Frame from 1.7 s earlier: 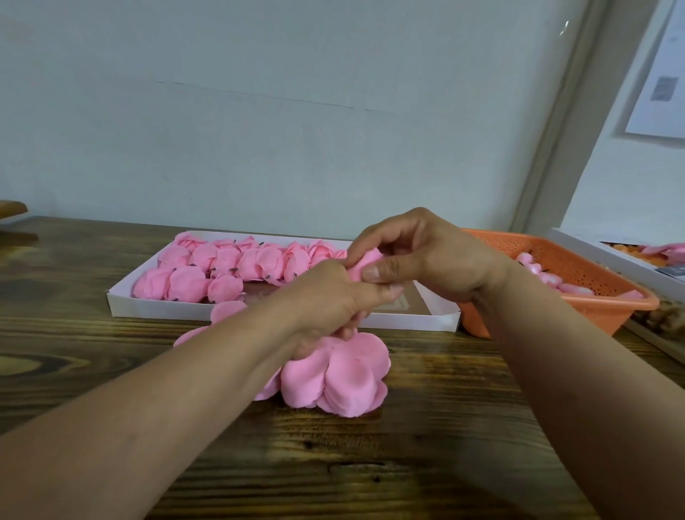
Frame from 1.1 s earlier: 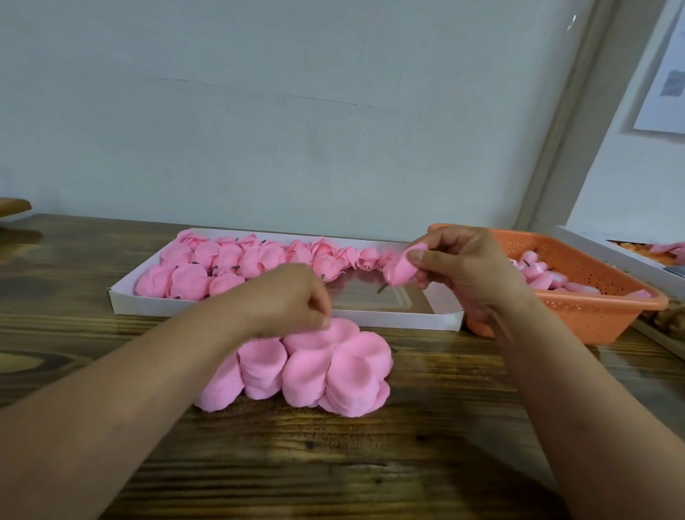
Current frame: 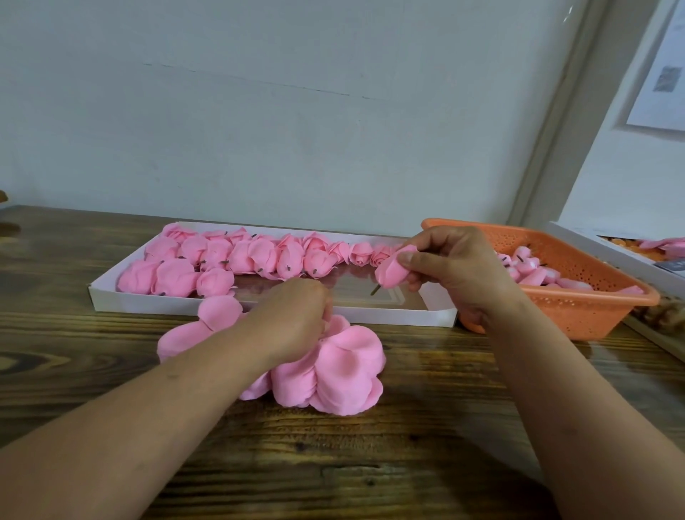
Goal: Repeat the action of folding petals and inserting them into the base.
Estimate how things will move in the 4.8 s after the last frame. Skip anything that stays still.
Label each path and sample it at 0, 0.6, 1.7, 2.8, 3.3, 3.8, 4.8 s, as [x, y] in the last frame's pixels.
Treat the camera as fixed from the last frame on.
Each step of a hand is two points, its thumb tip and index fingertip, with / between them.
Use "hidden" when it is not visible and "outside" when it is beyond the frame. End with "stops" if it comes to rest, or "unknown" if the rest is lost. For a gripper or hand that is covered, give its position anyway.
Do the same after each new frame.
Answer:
pink rosebud with short stem: [393, 268] [391, 268] [361, 289] [345, 306] [347, 307] [353, 289] [353, 282]
pink five-petal fabric sheet: [326, 343] [325, 326] [340, 322] [345, 322] [349, 324] [345, 304] [338, 301]
left hand: [322, 314]/[318, 322] [316, 295]/[325, 289] [327, 292]/[338, 297] [329, 246]/[359, 290] [341, 247]/[369, 298] [351, 301]/[354, 283] [335, 278]/[345, 280]
right hand: [398, 259]/[398, 260] [397, 257]/[395, 258] [365, 278]/[362, 273] [346, 301]/[340, 296] [344, 300]/[345, 298] [355, 277]/[365, 275] [363, 271]/[364, 269]

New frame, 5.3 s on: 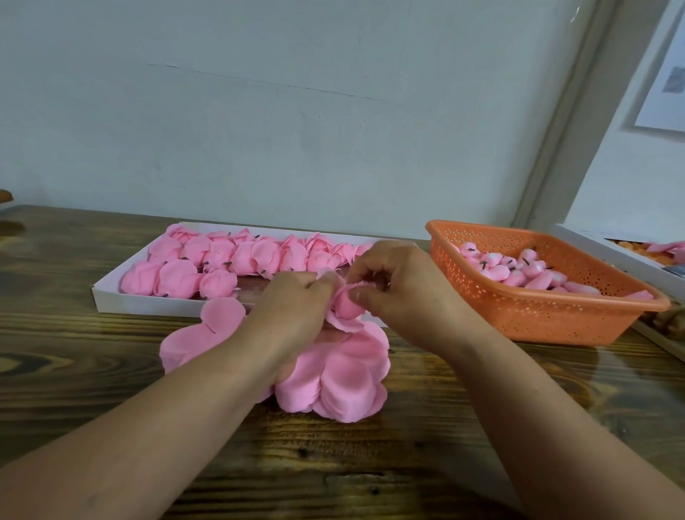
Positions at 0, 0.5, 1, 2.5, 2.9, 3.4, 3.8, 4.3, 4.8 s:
pink rosebud with short stem: [349, 301] [352, 300] [357, 306] [357, 288] [357, 286] [355, 300] [354, 300] [345, 309] [348, 318]
pink five-petal fabric sheet: [344, 318] [353, 322] [360, 327] [358, 312] [353, 307] [356, 320] [361, 323] [356, 330] [356, 335]
left hand: [338, 274]/[353, 299] [340, 247]/[371, 299] [357, 305]/[363, 307] [331, 263]/[348, 283] [311, 270]/[323, 277] [332, 274]/[348, 286] [341, 248]/[370, 304] [342, 233]/[379, 313] [356, 241]/[384, 318]
right hand: [350, 292]/[344, 291] [352, 289]/[349, 283] [357, 287]/[362, 290] [367, 275]/[371, 277] [368, 271]/[371, 272] [363, 284]/[349, 285] [357, 282]/[353, 288] [350, 289]/[347, 296] [345, 294]/[345, 301]

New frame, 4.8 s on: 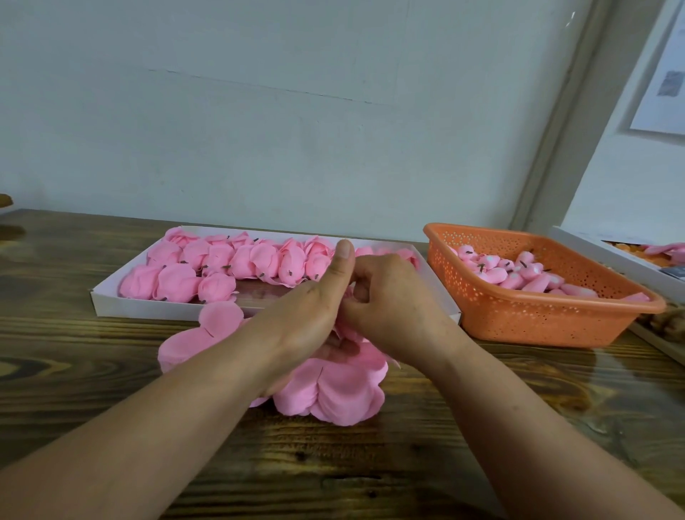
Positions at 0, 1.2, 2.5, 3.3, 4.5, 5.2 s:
pink rosebud with short stem: [345, 322] [350, 308] [357, 294] [363, 300] [358, 298] [356, 302]
left hand: [352, 245]/[381, 321] [338, 267]/[332, 306] [363, 283]/[370, 297] [362, 292]/[374, 301] [364, 288]/[377, 306] [364, 305]/[356, 318]
right hand: [342, 298]/[342, 304] [346, 291]/[343, 297] [363, 295]/[349, 281] [358, 278]/[364, 283] [362, 274]/[365, 279] [361, 289]/[360, 282]

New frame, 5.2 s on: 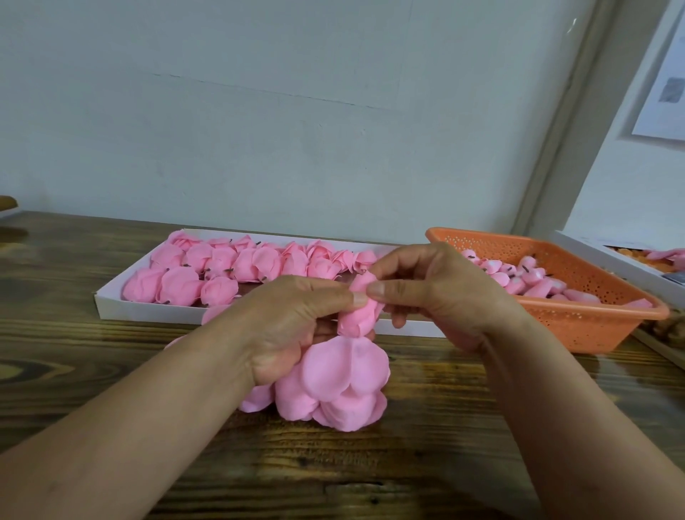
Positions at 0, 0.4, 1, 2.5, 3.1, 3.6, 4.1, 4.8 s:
pink rosebud with short stem: [360, 307] [363, 308] [382, 287] [357, 299] [358, 298] [360, 302] [359, 305] [355, 275]
pink five-petal fabric sheet: [353, 338] [358, 339] [380, 321] [351, 327] [351, 325] [351, 325] [352, 332] [353, 307]
left hand: [367, 310]/[360, 323] [370, 301]/[381, 308] [379, 339]/[396, 323] [361, 298]/[367, 294] [363, 295]/[372, 298] [366, 298]/[377, 304] [364, 301]/[375, 306] [354, 275]/[377, 286]
right hand: [364, 294]/[363, 287] [364, 287]/[371, 287] [384, 272]/[393, 272] [373, 291]/[367, 288] [361, 292]/[370, 285] [361, 278]/[372, 289] [362, 283]/[362, 287] [375, 271]/[370, 253]

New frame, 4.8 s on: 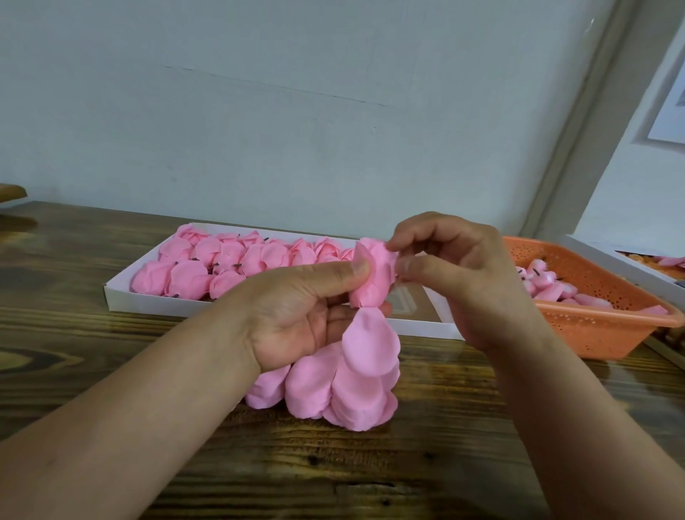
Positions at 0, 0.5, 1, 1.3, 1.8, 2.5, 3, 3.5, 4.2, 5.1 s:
pink rosebud with short stem: [371, 273] [369, 273] [362, 269] [366, 278] [358, 270] [379, 282] [390, 284] [382, 270] [392, 283] [389, 272]
pink five-petal fabric sheet: [369, 306] [369, 306] [363, 299] [365, 308] [365, 304] [383, 278] [393, 280] [380, 283] [390, 295] [387, 285]
left hand: [372, 273]/[394, 285] [371, 273]/[384, 288] [366, 264]/[381, 274] [371, 276]/[382, 291] [361, 263]/[379, 262] [381, 306]/[395, 301] [385, 281]/[404, 294] [374, 263]/[401, 272] [384, 274]/[417, 288] [384, 271]/[413, 281]
right hand: [392, 270]/[388, 251] [369, 297]/[396, 286] [400, 278]/[384, 252] [394, 293]/[386, 285] [358, 313]/[339, 272] [358, 296]/[369, 287] [366, 298]/[370, 288] [400, 298]/[400, 261] [401, 298]/[416, 279] [401, 267]/[411, 292]

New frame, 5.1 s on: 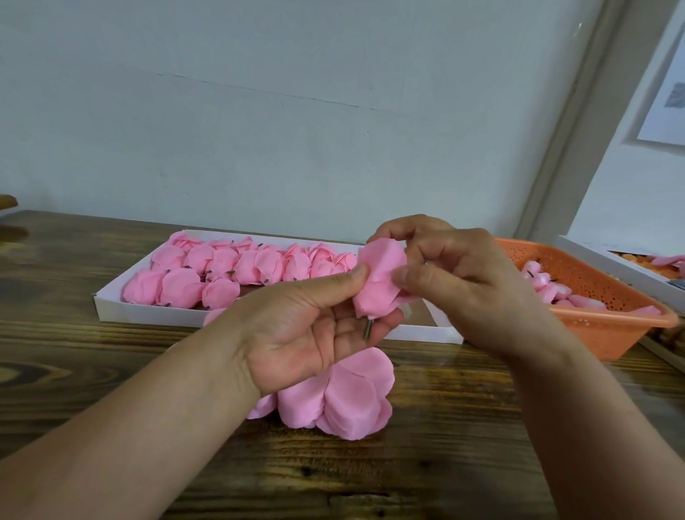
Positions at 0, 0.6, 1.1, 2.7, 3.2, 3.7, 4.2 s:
pink rosebud with short stem: [380, 279] [378, 274] [370, 270] [373, 273] [373, 281] [366, 313] [356, 318]
pink five-petal fabric sheet: [378, 292] [376, 287] [370, 283] [374, 285] [377, 293] [368, 324] [355, 334]
left hand: [373, 278]/[403, 288] [368, 271]/[388, 275] [363, 265]/[383, 267] [377, 269]/[390, 261] [389, 284]/[399, 277] [403, 334]/[386, 330] [396, 283]/[385, 329]
right hand: [392, 273]/[403, 298] [393, 264]/[384, 275] [379, 252]/[392, 276] [391, 251]/[383, 230] [373, 280]/[376, 239] [384, 299]/[377, 291] [372, 270]/[367, 264]

